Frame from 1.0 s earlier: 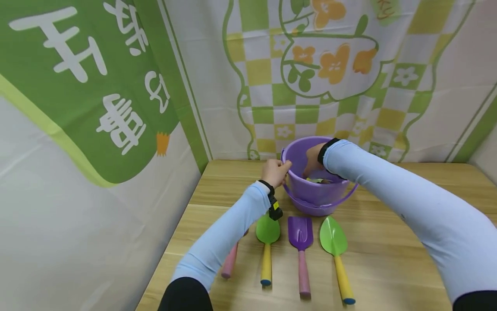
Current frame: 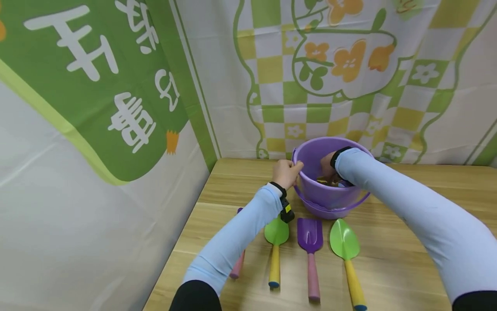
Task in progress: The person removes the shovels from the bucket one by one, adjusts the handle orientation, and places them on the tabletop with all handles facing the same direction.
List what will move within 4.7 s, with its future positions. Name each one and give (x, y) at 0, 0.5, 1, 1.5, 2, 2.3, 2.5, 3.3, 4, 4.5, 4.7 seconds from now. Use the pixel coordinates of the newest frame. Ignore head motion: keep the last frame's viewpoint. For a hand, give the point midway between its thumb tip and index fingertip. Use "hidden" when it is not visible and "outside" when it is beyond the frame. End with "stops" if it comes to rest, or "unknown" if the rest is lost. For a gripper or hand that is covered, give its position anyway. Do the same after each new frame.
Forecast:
light green shovel with wooden handle: (326, 170) (325, 164) (338, 158) (347, 178) (361, 207) (367, 216) (373, 226) (397, 256) (393, 262) stops
left hand: (291, 170) (291, 169) (293, 169) (308, 184) (320, 199) (323, 204) (328, 205) (361, 226) (360, 235) stops

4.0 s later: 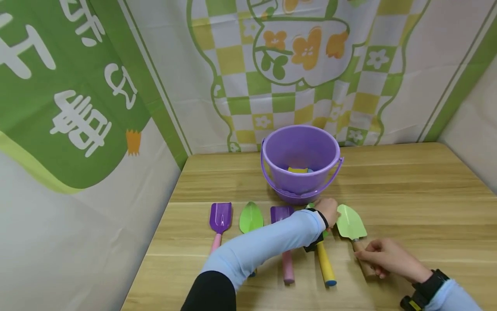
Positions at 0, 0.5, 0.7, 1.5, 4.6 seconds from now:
left hand: (327, 217) (327, 218) (327, 216) (308, 168) (261, 159)
right hand: (351, 255) (348, 254) (347, 253) (351, 223) unknown

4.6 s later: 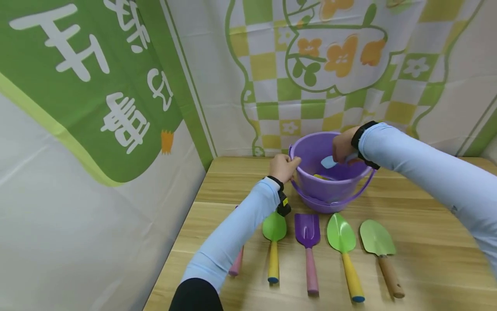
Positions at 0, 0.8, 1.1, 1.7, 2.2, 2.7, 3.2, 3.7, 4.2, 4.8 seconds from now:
light blue shovel: hidden (353, 155) (357, 165) (390, 199) (429, 231) (432, 246) (427, 254) (425, 254) (427, 255) (422, 250)
left hand: (288, 164) (304, 157) (322, 163) (353, 185) (390, 208) (399, 216) (393, 222) (391, 222) (394, 219) (382, 184)

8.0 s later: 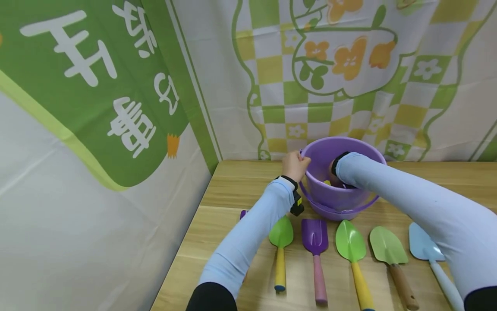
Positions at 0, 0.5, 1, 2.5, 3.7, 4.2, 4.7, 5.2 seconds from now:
yellow shovel with wooden handle: hidden (331, 174) hidden (465, 208) (487, 255) (487, 262) (488, 263) (492, 263)
left hand: (295, 161) (295, 161) (296, 159) (411, 185) unknown

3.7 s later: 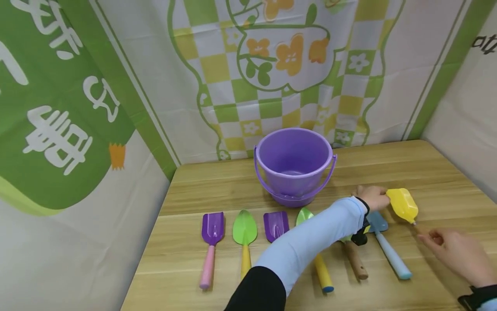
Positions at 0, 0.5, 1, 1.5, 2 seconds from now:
right hand: (412, 234) (412, 240) (415, 235) (366, 167) (292, 98)

